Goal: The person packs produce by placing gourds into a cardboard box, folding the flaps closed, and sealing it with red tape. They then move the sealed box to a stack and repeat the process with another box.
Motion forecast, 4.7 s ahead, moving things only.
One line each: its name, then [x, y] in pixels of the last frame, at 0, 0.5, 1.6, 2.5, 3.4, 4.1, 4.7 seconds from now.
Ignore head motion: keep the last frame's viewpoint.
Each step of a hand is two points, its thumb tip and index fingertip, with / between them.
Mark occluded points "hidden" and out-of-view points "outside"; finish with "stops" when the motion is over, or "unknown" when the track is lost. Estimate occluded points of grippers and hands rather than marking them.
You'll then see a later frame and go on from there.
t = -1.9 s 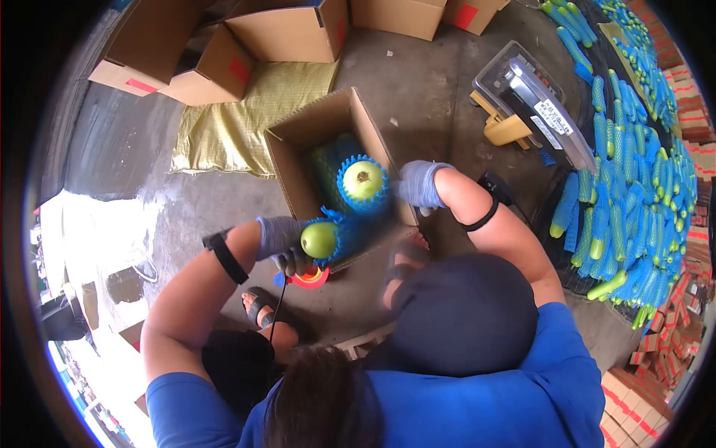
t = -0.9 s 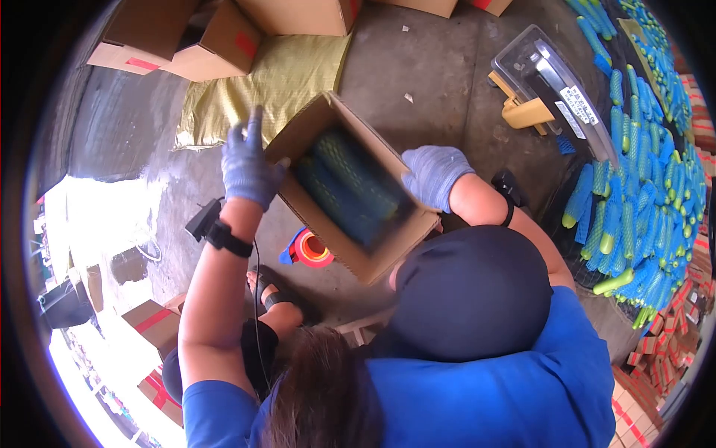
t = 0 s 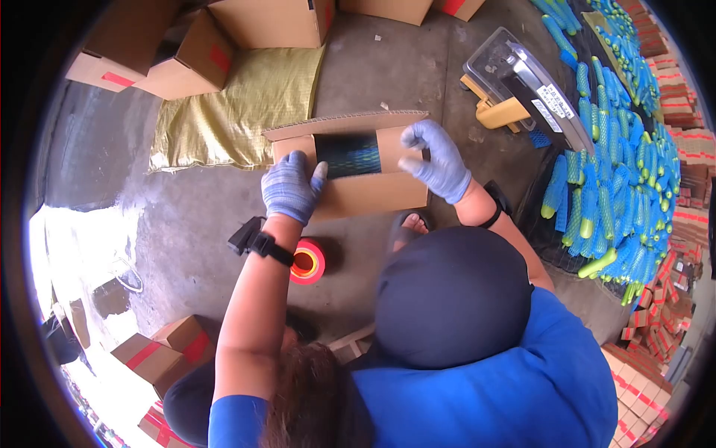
cardboard box: [349, 166] [347, 163] [346, 169] [339, 172] [325, 177] [355, 163] [353, 167]
blue dispenser with red tape: [304, 262] [304, 262] [315, 266] [353, 158] [322, 178] [313, 165] [440, 158]
left hand: [322, 168]/[301, 163] [265, 213]/[247, 193] [301, 186]/[310, 162] [300, 189]/[305, 171] [303, 159]/[307, 165] [285, 180]/[273, 181] [331, 173]/[309, 136]
right hand: [401, 160]/[395, 147] [382, 198]/[389, 192] [323, 249]/[317, 242] [374, 161]/[368, 119] [364, 203]/[343, 156] [351, 175]/[328, 155] [466, 181]/[435, 150]

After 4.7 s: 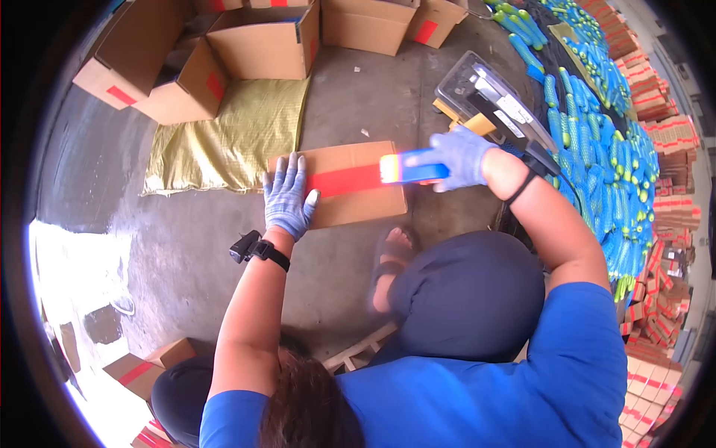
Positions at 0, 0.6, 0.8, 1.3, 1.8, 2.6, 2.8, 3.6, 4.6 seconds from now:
cardboard box: [339, 184] [338, 186] [340, 184] [333, 179] [334, 169] [334, 189] [333, 197] [274, 207] [220, 219]
blue dispenser with red tape: [414, 168] [418, 190] [422, 229] [399, 174] [376, 179] [388, 168] [352, 178] [269, 198] [247, 209]
left hand: [320, 190]/[299, 157] [381, 230]/[395, 193] [330, 174]/[316, 140] [319, 205]/[289, 178] [329, 176]/[342, 187] [301, 194]/[314, 192] [266, 166]/[275, 173] [223, 169]/[231, 184] [203, 194]/[180, 179]
right hand: [439, 188]/[410, 164] [403, 194]/[407, 189] [413, 234]/[409, 222] [408, 188]/[407, 157] [396, 197]/[379, 173] [401, 184]/[386, 169] [372, 193]/[347, 178] [289, 209]/[265, 196] [269, 222]/[241, 209]

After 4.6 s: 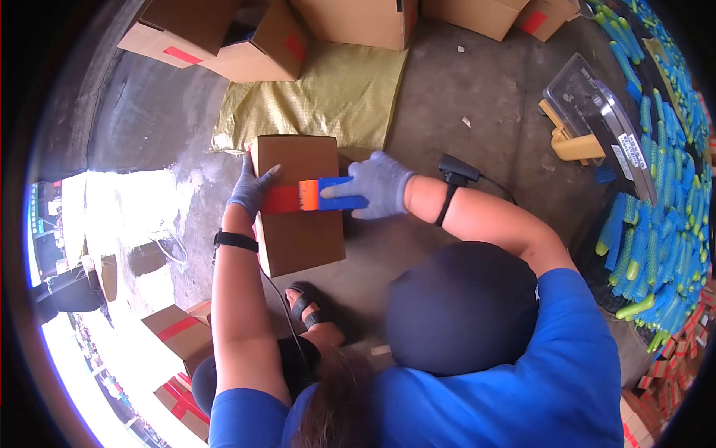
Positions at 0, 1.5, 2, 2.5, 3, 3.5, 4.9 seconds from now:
cardboard box: [299, 204] [235, 226] [197, 262] stops
cardboard box: [179, 29] [179, 29] [179, 29] [191, 10] [197, 36] [390, 145] [390, 205]
blue dispenser with red tape: [331, 195] [453, 210] [472, 203] [475, 190] [465, 199] [521, 188] [443, 207]
left hand: [279, 168]/[253, 146] [277, 228]/[274, 215] [206, 159]/[192, 140] [167, 9]/[158, 15] [156, 28]/[144, 54] [334, 195]/[316, 196] [335, 195]/[291, 178]
right hand: [355, 213]/[325, 193] [455, 200]/[457, 180] [478, 193]/[480, 176] [487, 181]/[484, 167] [475, 190]/[472, 168] [539, 194]/[524, 176] [446, 223]/[450, 184]

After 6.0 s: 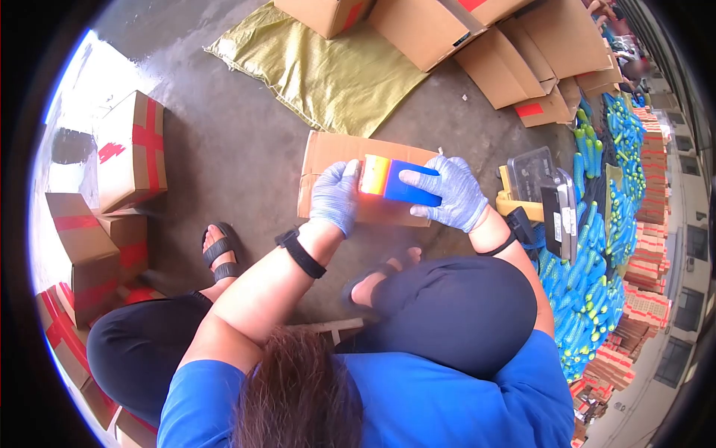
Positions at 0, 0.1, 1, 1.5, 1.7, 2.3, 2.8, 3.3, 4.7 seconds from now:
cardboard box: [367, 179] [367, 179] [393, 182] [383, 176] [385, 176] [377, 174] [409, 170] [410, 169] [364, 186]
blue dispenser with red tape: [398, 181] [404, 179] [427, 179] [479, 199] [462, 195] [421, 239] [464, 202] [442, 201] [437, 202]
left hand: [355, 159]/[360, 169] [322, 149]/[327, 158] [354, 171]/[343, 123] [367, 227]/[375, 160] [364, 227]/[376, 162] [342, 145]/[332, 116] [389, 167]/[387, 161] [401, 163]/[392, 176] [349, 151]/[341, 145]
right hand: [417, 204]/[402, 176] [422, 213]/[412, 178] [433, 204]/[416, 180] [491, 220]/[476, 195] [471, 208]/[455, 187] [414, 246]/[400, 216] [458, 223]/[471, 193] [443, 235]/[445, 205] [445, 223]/[434, 205]

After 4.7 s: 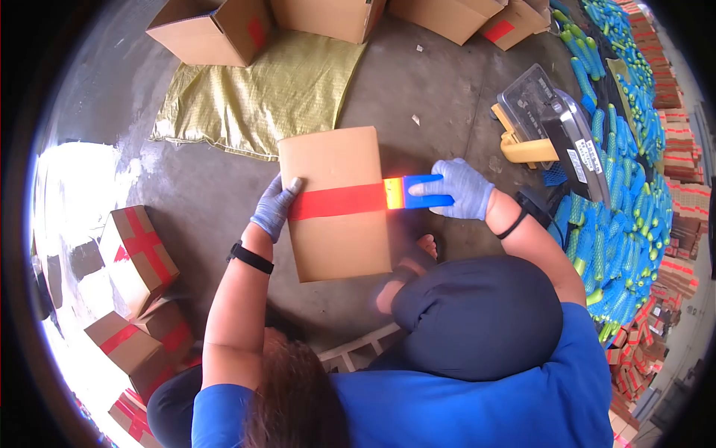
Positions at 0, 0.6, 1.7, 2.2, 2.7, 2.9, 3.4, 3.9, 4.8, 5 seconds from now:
cardboard box: [336, 204] [274, 210] [239, 210] [225, 214] [109, 295] [107, 298] [111, 291] stops
cardboard box: [210, 30] [210, 30] [210, 30] [210, 30] [210, 30] [210, 30] [210, 30] [205, 22] [206, 26] [236, 61]
blue dispenser with red tape: [416, 193] [347, 200] [325, 227] hidden hidden hidden [348, 244] stops
left hand: [300, 179]/[298, 170] [231, 181]/[238, 189] [184, 194]/[195, 193] [181, 226]/[188, 237] [118, 304]/[96, 295] [123, 307]/[93, 290] [211, 207]/[199, 197] [253, 138]/[256, 141] [236, 137]/[240, 132] [179, 144]/[168, 155]
right hand: [437, 211]/[415, 197] [377, 224]/[349, 203] [303, 241]/[292, 225] [255, 215]/[238, 217] [166, 349]/[146, 316] [183, 281]/[187, 259] outside [210, 36]/[209, 15] [216, 27]/[219, 22] [275, 54]/[271, 49]

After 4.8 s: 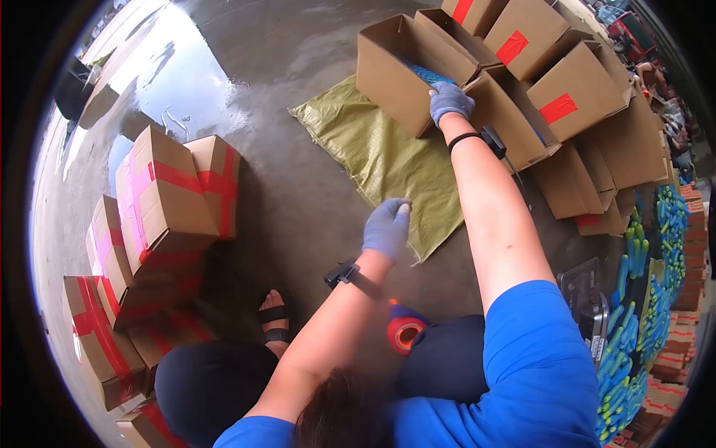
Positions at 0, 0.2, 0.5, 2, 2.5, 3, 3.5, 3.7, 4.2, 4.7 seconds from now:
cardboard box: [412, 73] [424, 132] [477, 239] [476, 284] stops
blue dispenser with red tape: [405, 328] [405, 328] [405, 328] [405, 328] [410, 330] [529, 306] [512, 295] [515, 302] [505, 290] [503, 287]
left hand: [407, 207]/[407, 203] [363, 171]/[336, 164] [430, 232]/[406, 213] [461, 283]/[474, 273] [456, 278]/[471, 271] [459, 278]/[471, 269] [477, 267]/[491, 283] [489, 279]/[493, 283] [376, 218]/[377, 224] [419, 230]/[416, 206]
right hand: [433, 92]/[435, 89] [466, 167]/[465, 158] [510, 289]/[510, 282] [475, 328]/[478, 323] [423, 334]/[428, 316] [527, 311]/[543, 288] [515, 298]/[529, 280] [514, 306]/[528, 285] [507, 309]/[507, 284] [507, 307]/[504, 282]

